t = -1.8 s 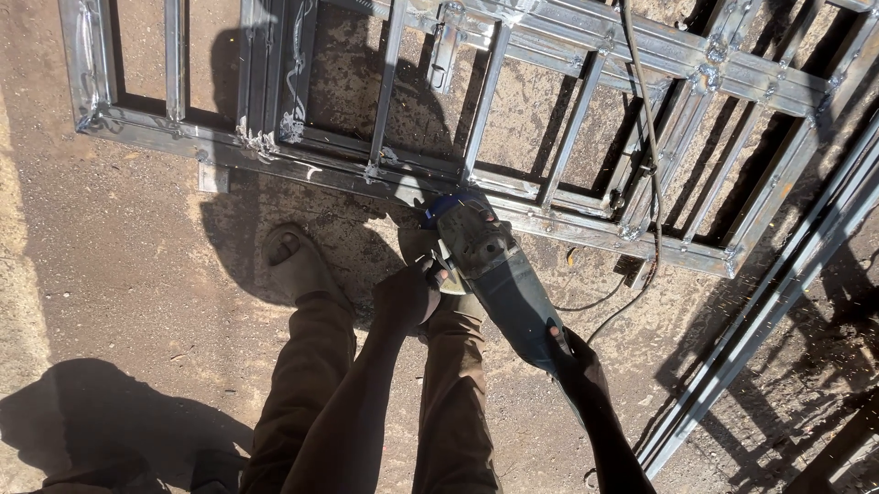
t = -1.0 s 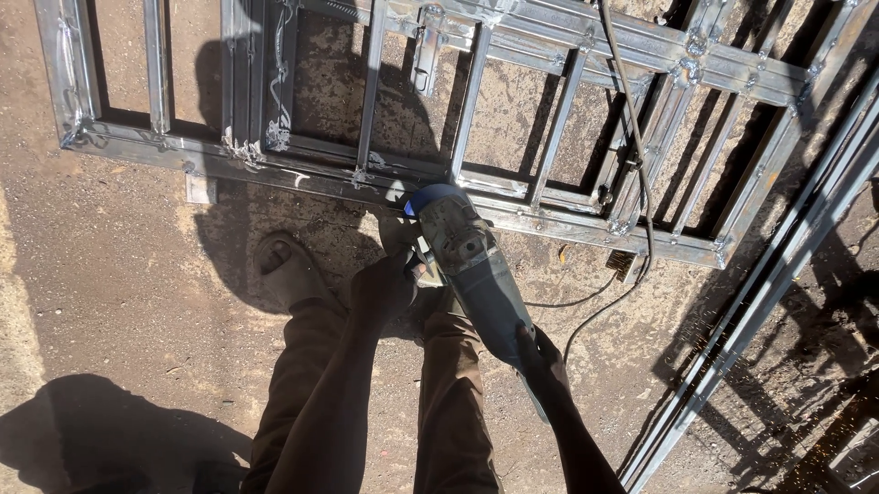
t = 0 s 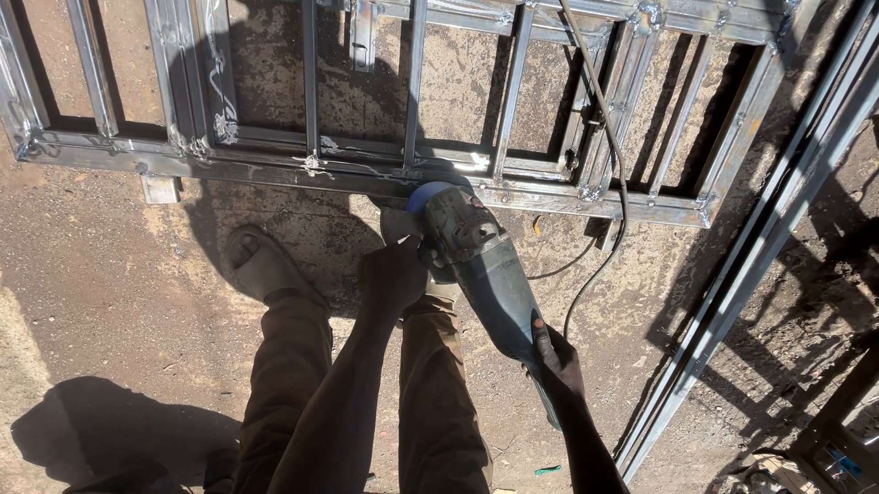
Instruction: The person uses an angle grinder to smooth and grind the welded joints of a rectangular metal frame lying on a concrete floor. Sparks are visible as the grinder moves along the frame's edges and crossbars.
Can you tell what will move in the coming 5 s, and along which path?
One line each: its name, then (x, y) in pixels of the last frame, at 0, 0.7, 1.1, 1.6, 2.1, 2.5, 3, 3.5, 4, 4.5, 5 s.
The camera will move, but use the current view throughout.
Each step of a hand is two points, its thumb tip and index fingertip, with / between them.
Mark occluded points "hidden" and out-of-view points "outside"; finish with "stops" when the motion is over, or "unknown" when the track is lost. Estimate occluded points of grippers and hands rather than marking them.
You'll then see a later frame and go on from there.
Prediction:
corded angle grinder: (486, 272) (539, 263) (529, 264) (521, 255) (530, 255) (538, 258) (545, 259) (579, 246) (513, 246) (491, 246) (417, 115)
left hand: (427, 251)/(419, 255) (471, 245)/(457, 249) (457, 263)/(459, 248) (463, 243)/(454, 242) (476, 234)/(470, 239) (481, 229)/(471, 246) (479, 245)/(473, 255) (518, 222)/(509, 227) (448, 230)/(439, 228) (418, 232)/(409, 243) (345, 90)/(336, 115)
right hand: (536, 321)/(528, 355) (597, 305)/(588, 334) (583, 310)/(570, 333) (568, 307)/(556, 332) (574, 311)/(556, 335) (589, 310)/(574, 331) (597, 308)/(595, 345) (639, 294)/(645, 339) (567, 292)/(561, 330) (552, 279)/(538, 313) (485, 171)/(473, 210)

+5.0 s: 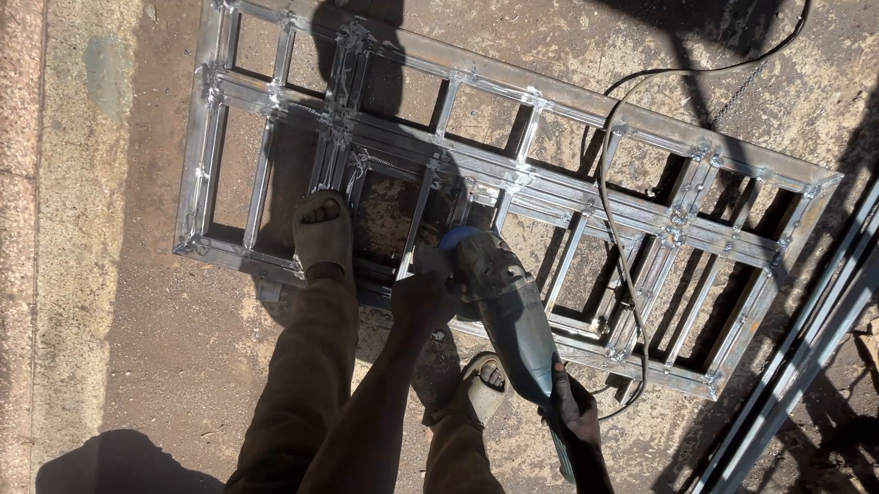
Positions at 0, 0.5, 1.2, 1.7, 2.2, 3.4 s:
corded angle grinder: (511, 309) (480, 237) (506, 237) (488, 243) (496, 228) (516, 247)
left hand: (463, 283)/(448, 292) (316, 182)/(318, 183) (444, 226)/(443, 236) (436, 216)/(424, 225) (420, 235)/(426, 240) (456, 233)/(448, 236)
right hand: (559, 366)/(541, 385) (529, 292)/(517, 309) (559, 270)/(559, 301) (529, 299)/(516, 326) (536, 239)/(554, 252) (559, 302)/(567, 308)

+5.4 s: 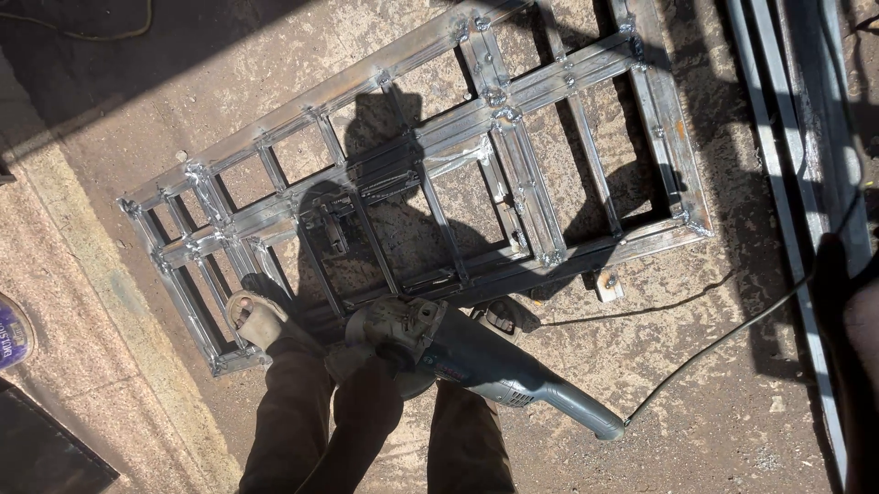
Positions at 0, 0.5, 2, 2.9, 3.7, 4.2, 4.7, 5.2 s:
corded angle grinder: (464, 351) (491, 316) (412, 200) (420, 185) (418, 215) (412, 185) (406, 170) (414, 185)
left hand: (384, 384)/(386, 377) (438, 330)/(425, 321) (365, 216)/(381, 230) (368, 204)/(378, 208) (372, 217)/(375, 223) (379, 195)/(381, 201) (371, 183)/(377, 192) (373, 193)/(372, 198)
right hand: (730, 264)/(753, 244) (557, 321)/(557, 383) (446, 215)/(475, 239) (470, 190)/(506, 224) (458, 245)/(469, 272) (435, 209)/(456, 240) (437, 182)/(464, 216) (452, 205)/(476, 240)

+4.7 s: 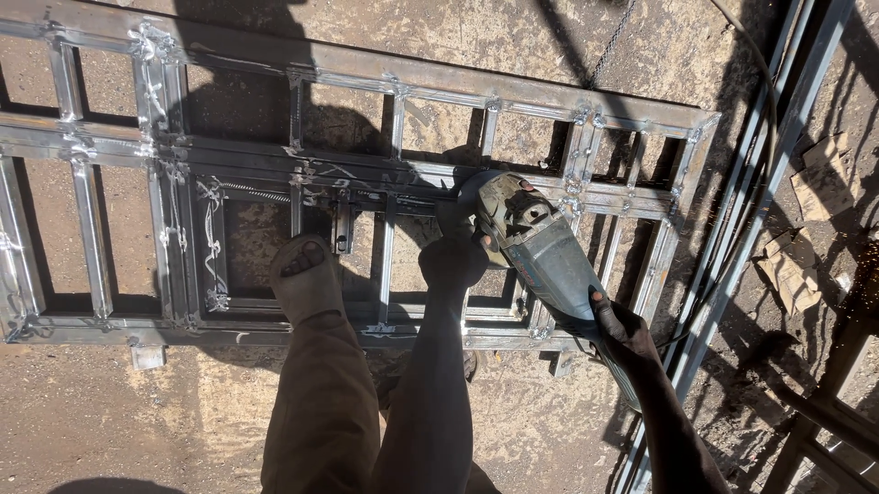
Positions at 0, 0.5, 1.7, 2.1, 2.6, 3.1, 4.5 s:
corded angle grinder: (543, 250) (537, 264) (512, 255) (525, 251) (545, 255) (552, 258) (527, 178)
left hand: (486, 235)/(470, 237) (483, 247)/(464, 242) (459, 231)/(444, 234) (471, 229)/(459, 232) (492, 233)/(471, 234) (500, 231)/(485, 234) (472, 150)/(456, 147)
right hand: (596, 293)/(594, 328) (583, 311)/(578, 344) (539, 305)/(532, 320) (562, 301)/(552, 328) (569, 325)/(569, 318) (594, 325)/(589, 328) (561, 228)/(551, 246)

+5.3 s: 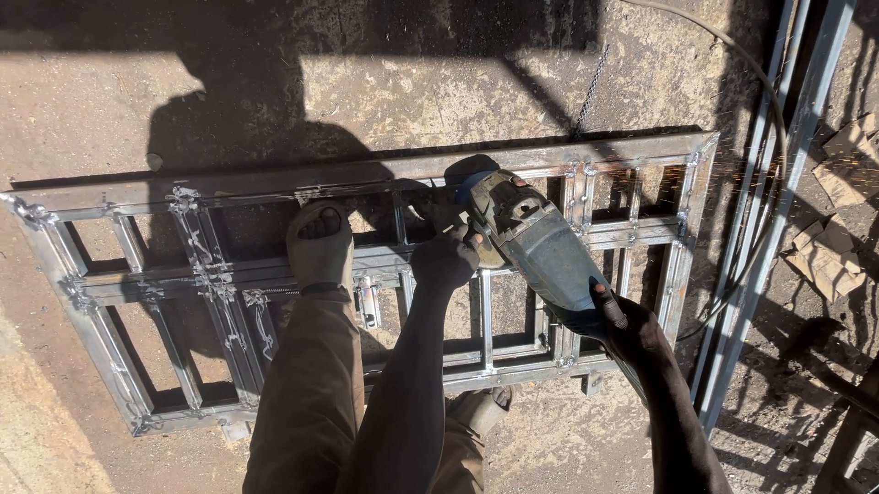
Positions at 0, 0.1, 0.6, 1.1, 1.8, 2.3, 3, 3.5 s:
corded angle grinder: (538, 246) (537, 245) (522, 263) (530, 254) (515, 262) (536, 249) (531, 258) (526, 261)
left hand: (477, 235)/(465, 239) (472, 236)/(460, 235) (467, 250)/(457, 241) (469, 249)/(457, 240) (458, 251)/(447, 251) (471, 252)/(463, 246) (475, 255)/(464, 245) (458, 250)/(447, 250)
right hand: (595, 290)/(594, 315) (598, 281)/(598, 317) (564, 309)/(559, 325) (572, 298)/(568, 329) (558, 309)/(555, 337) (585, 288)/(597, 316) (576, 303)/(581, 300) (584, 310)/(567, 327)

